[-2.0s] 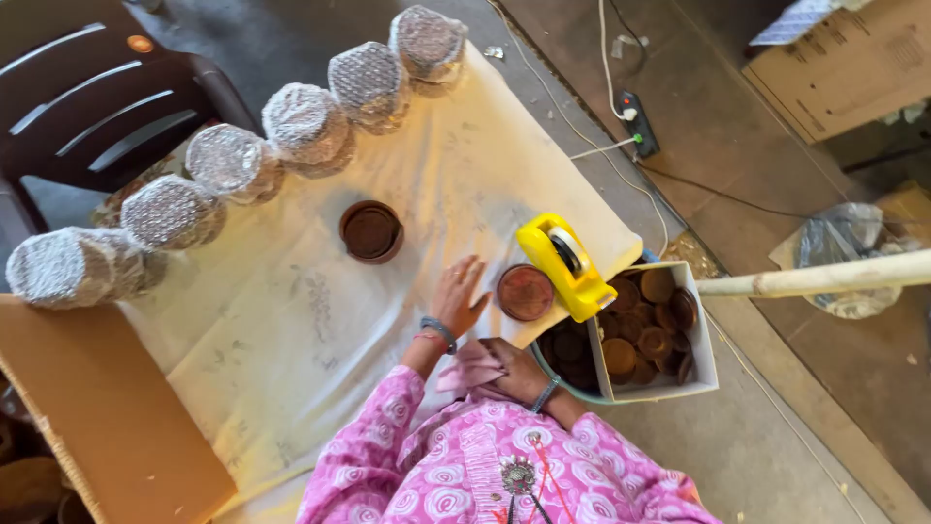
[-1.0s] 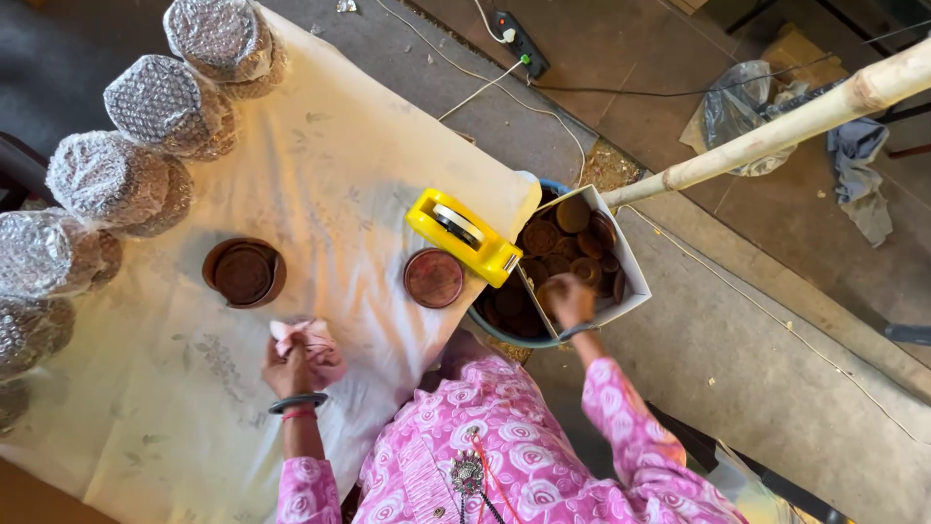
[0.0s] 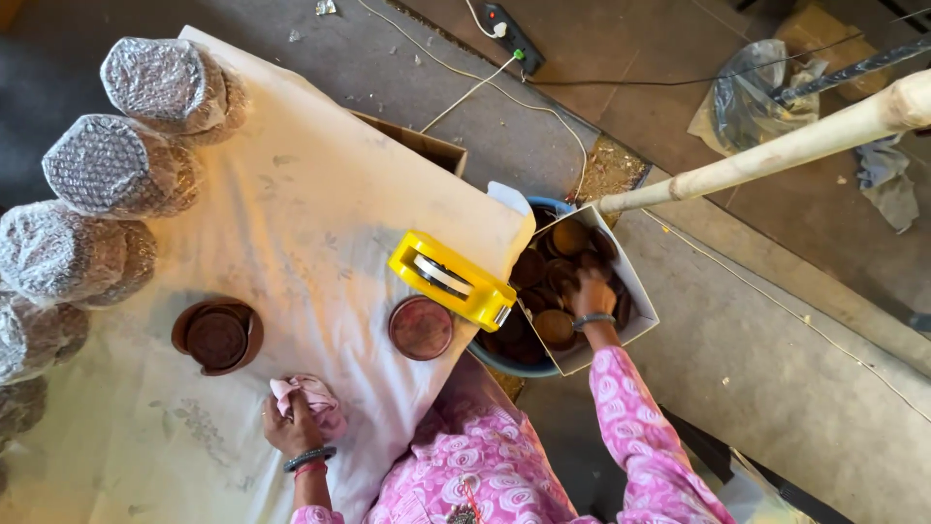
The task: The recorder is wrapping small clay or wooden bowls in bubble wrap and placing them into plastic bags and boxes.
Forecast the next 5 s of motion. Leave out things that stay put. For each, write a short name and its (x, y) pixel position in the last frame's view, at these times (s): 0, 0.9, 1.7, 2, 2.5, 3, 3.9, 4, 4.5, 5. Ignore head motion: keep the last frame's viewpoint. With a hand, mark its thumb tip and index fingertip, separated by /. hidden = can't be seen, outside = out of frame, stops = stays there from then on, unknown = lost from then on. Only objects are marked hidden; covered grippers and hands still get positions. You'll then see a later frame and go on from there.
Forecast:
pink cloth: (311, 403) (313, 389) (306, 397) (302, 395) (309, 374) (281, 439) (292, 391) (283, 388) (288, 406) (288, 406)
carved dark wooden coaster: hidden hidden hidden (586, 257) (550, 295) (396, 284) (411, 269) (409, 270) (247, 371) (201, 477)
left hand: (295, 386)/(290, 391) (296, 374)/(292, 380) (289, 382)/(283, 381) (286, 377)/(281, 379) (289, 357)/(292, 355) (258, 420)/(259, 410) (276, 365)/(280, 355) (265, 363)/(271, 353) (241, 391)/(236, 378) (143, 497)/(162, 442)
right hand: (565, 283)/(577, 273) (585, 272)/(603, 264) (591, 243)/(598, 229) (599, 261)/(608, 282) (571, 291)/(581, 302) (404, 274)/(407, 254) (403, 293)/(397, 239) (404, 294)/(402, 244) (251, 396)/(215, 352) (245, 422)/(209, 400)

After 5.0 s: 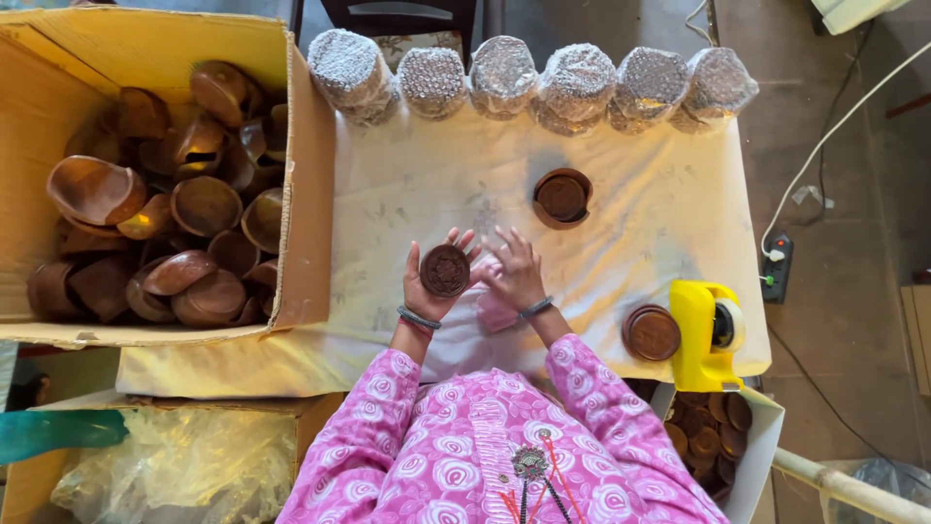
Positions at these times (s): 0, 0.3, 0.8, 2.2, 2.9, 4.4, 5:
pink cloth: (495, 295) (502, 296) (464, 232) (462, 254) (475, 238) (471, 235) (473, 225)
carved dark wooden coaster: (445, 271) (447, 266) (458, 255) hidden (463, 253) hidden hidden
left hand: (411, 242)/(457, 229) (405, 239)/(451, 226) (447, 232)/(468, 217) (445, 230)/(484, 214) (452, 241)/(474, 225) (459, 235)/(466, 216) (461, 229)/(488, 220)
right hand: (479, 273)/(484, 239) (496, 303)/(503, 279) (471, 234)/(469, 208) (453, 273)/(455, 239) (481, 237)/(482, 217) (465, 260)/(473, 227) (472, 250)/(480, 224)

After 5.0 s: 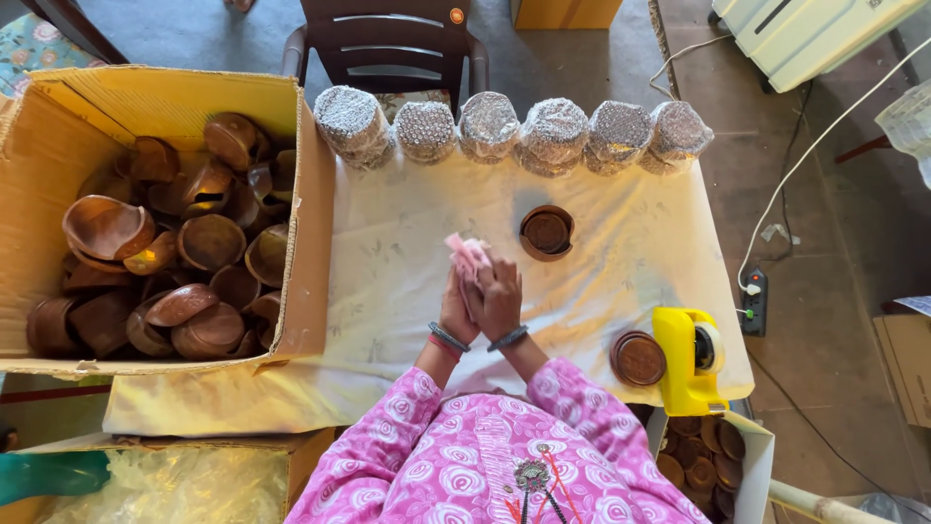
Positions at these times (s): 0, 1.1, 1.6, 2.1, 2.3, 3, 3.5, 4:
pink cloth: (467, 258) (472, 256) (473, 289) (489, 279) (462, 294) (497, 303) (569, 374) (594, 390)
carved dark wooden coaster: hidden (463, 286) (454, 278) (465, 279) (468, 280) (479, 283) (554, 225) (554, 229)
left hand: (455, 263)/(481, 254) (444, 263)/(474, 250) (432, 258)/(454, 244) (450, 260)/(458, 260) (441, 260)/(469, 250) (464, 262)/(469, 263) (542, 232)/(552, 221) (547, 256)/(546, 234)
right hand: (466, 280)/(473, 256) (475, 279)/(476, 262) (486, 310)/(475, 295) (483, 288)/(479, 279) (463, 304)/(461, 283) (502, 294)/(487, 288) (579, 367)/(569, 359) (607, 381)/(597, 375)

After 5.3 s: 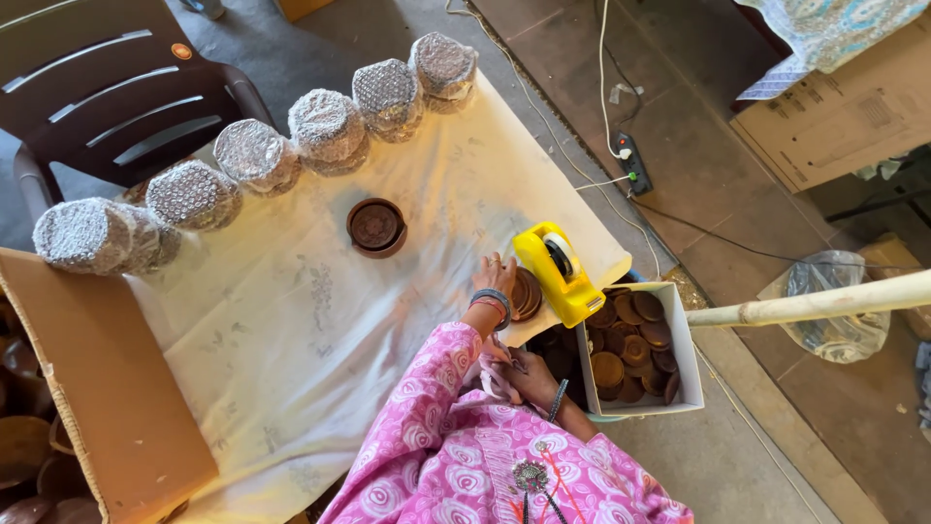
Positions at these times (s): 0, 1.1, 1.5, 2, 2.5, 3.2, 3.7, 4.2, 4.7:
pink cloth: (498, 373) (532, 312) (368, 330) (306, 350) (330, 306) (274, 349) (305, 327) (287, 362) (272, 353)
plain brown wooden coaster: (519, 291) (472, 274) (393, 295) (312, 327) (329, 324) (323, 334) (319, 341) (298, 335) (285, 329)
left hand: (515, 319)/(510, 261) (468, 271)/(466, 265) (358, 287)/(384, 261) (274, 328)/(299, 291) (297, 310)/(302, 297) (271, 330)/(297, 297) (284, 317)/(311, 298) (256, 333)/(277, 295) (249, 340)/(277, 300)
right hand: (496, 364)/(489, 360) (535, 318)/(537, 296) (379, 342)/(370, 317) (324, 365)/(312, 342) (335, 307)/(328, 301) (288, 372)/(273, 344) (312, 319)/(296, 310) (307, 376)/(279, 355) (285, 370)/(264, 348)

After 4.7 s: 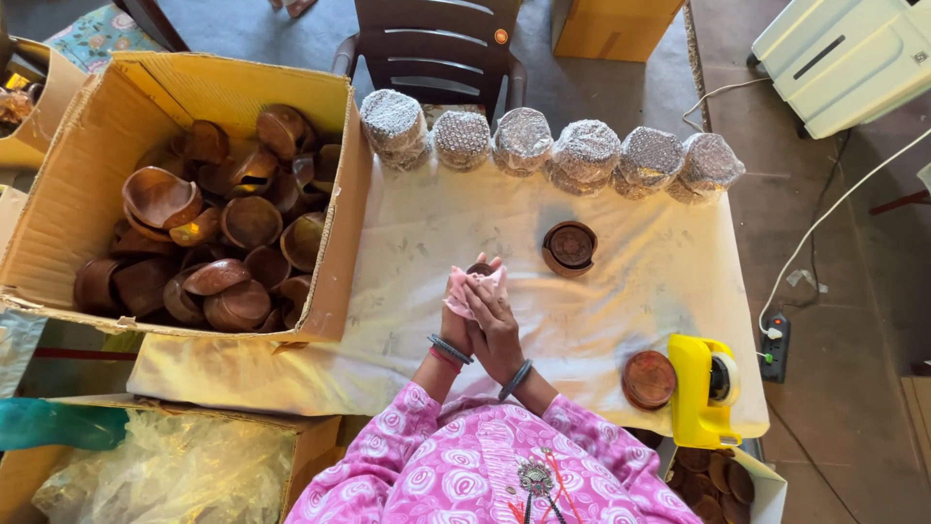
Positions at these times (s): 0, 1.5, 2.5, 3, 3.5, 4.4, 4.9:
pink cloth: (468, 291) (524, 299) (495, 318) (542, 300) (562, 375) (565, 374) (617, 341)
plain brown wooden coaster: (480, 279) (477, 296) (500, 299) (517, 326) (567, 254) (554, 245) (554, 245)
left hand: (452, 270)/(485, 254) (450, 268)/(484, 261) (472, 278)/(507, 278) (517, 309)/(523, 315) (559, 249)/(557, 239) (536, 253)/(531, 245) (461, 351)/(466, 351)
right hand: (468, 311)/(467, 284) (520, 304)/(520, 292) (497, 326)/(503, 306) (550, 300)/(549, 297) (579, 369)/(580, 365) (580, 367)/(582, 367) (612, 355)/(621, 330)

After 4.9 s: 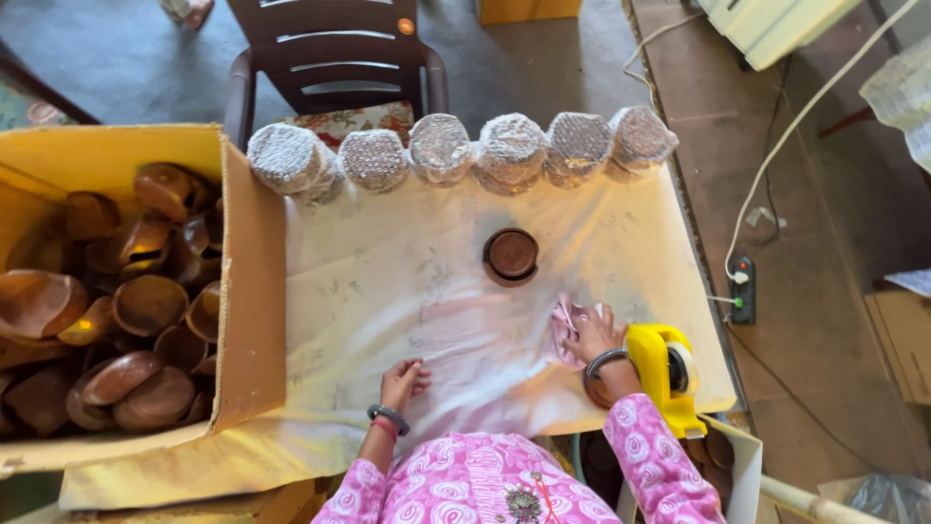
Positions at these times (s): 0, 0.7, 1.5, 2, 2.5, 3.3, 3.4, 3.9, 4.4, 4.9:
pink cloth: (567, 329) (545, 313) stops
clear plastic bag: hidden hidden hidden hidden outside (174, 501) (224, 434) (345, 384) (403, 387) (411, 368)
left hand: (417, 362)/(423, 359) (444, 391)/(449, 398) (340, 429)/(340, 418) outside outside outside outside (223, 490)/(193, 485) (344, 401)/(320, 357) (349, 328)/(359, 339)
right hand: (564, 344)/(571, 316) (481, 281)/(506, 225) (480, 334)/(482, 306) (490, 295)/(496, 282) (504, 293)/(508, 282) (226, 467)/(219, 460) (261, 421)/(263, 404) (397, 359)/(394, 375) (442, 358)/(438, 373) (463, 343)/(471, 341)

